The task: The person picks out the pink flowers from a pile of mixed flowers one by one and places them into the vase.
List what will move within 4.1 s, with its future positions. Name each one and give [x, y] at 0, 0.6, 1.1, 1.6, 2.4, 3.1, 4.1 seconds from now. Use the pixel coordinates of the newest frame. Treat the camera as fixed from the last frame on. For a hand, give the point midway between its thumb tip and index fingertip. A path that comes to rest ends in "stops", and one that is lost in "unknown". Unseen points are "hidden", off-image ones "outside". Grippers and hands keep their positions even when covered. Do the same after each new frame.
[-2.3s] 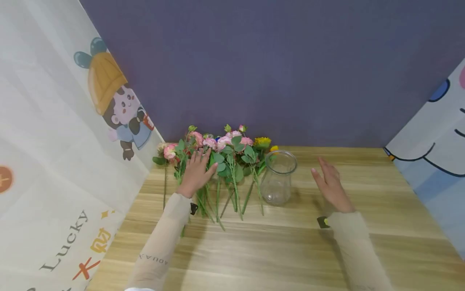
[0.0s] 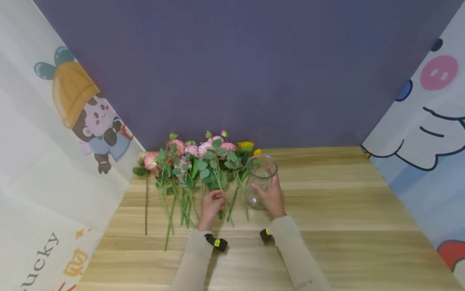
pale pink peony stem: [214, 167] [212, 167] [206, 164] [208, 159] [235, 153] [256, 153] [263, 153]
left hand: [226, 196] [221, 197] [218, 199] [219, 196] [240, 202] [253, 203] [258, 197]
right hand: [262, 177] [262, 176] [262, 176] [276, 178] [268, 183] [253, 185] [260, 179]

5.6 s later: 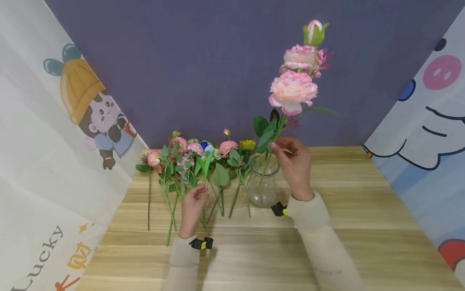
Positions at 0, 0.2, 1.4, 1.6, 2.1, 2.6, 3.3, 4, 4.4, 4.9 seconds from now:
pale pink peony stem: [286, 112] [288, 104] [297, 103] [297, 107] [298, 114] [297, 122] [290, 134] [285, 138] [275, 142] [273, 142]
left hand: [208, 190] [204, 190] [201, 192] [202, 193] [204, 193] [207, 190] [217, 189] [232, 187] [238, 186] [243, 188]
right hand: [277, 142] [279, 137] [286, 132] [288, 134] [288, 141] [287, 146] [283, 156] stops

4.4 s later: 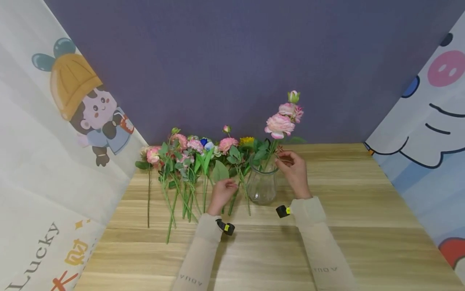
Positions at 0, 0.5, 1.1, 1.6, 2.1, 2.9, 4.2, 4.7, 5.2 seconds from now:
deep pink peony stem: [237, 163] [237, 163] [237, 163] [234, 162] [229, 159] [227, 147] [256, 146] [259, 146] [268, 140]
left hand: [238, 184] [243, 186] [246, 192] [245, 191] [237, 190] [238, 188] [259, 193] [261, 193] [257, 190]
right hand: [280, 158] [282, 156] [288, 163] [287, 175] [285, 182] [279, 179] [261, 170] [264, 170] [270, 164]

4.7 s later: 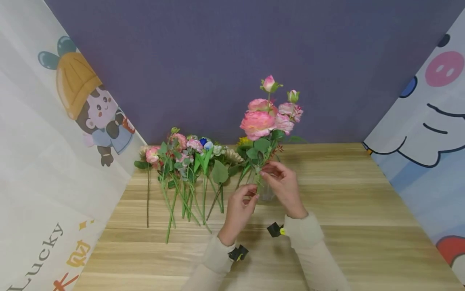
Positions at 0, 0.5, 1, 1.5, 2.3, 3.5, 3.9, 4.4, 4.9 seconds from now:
deep pink peony stem: [259, 145] [269, 139] [294, 129] [317, 122] [331, 115] [298, 135] [294, 141] [294, 144] [294, 146]
left hand: [261, 193] [258, 189] [238, 187] [218, 188] [190, 186] [178, 187] [176, 189] [170, 190] [161, 194]
right hand: [264, 169] [270, 163] [290, 153] [307, 144] [315, 134] [290, 155] [286, 160] stops

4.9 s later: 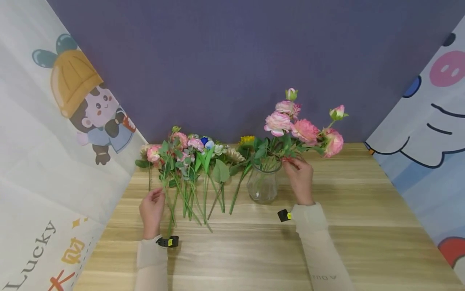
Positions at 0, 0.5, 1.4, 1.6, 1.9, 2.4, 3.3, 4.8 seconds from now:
coral pink peony stem: [165, 167] [165, 167] [165, 167] [166, 165] [169, 158] [174, 153] [212, 145] [259, 127]
left hand: [162, 192] [163, 197] [172, 197] [175, 195] [181, 193] [190, 195] [227, 202] [256, 180]
right hand: [286, 160] [288, 161] [284, 180] [284, 183] [286, 186] [286, 189] [251, 188] [253, 164]

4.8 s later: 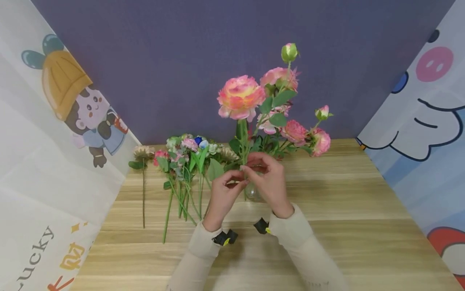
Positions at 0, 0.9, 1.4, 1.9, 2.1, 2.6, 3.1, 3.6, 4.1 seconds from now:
coral pink peony stem: [251, 126] [271, 102] [276, 92] [282, 87] [284, 85] [273, 100] [257, 116] [247, 126] [238, 134]
left hand: [249, 179] [212, 178] [206, 181] [199, 185] [197, 186] stops
right hand: [246, 163] [264, 132] [269, 120] [274, 114] [275, 113] [267, 125] [257, 140] [252, 152] [251, 159]

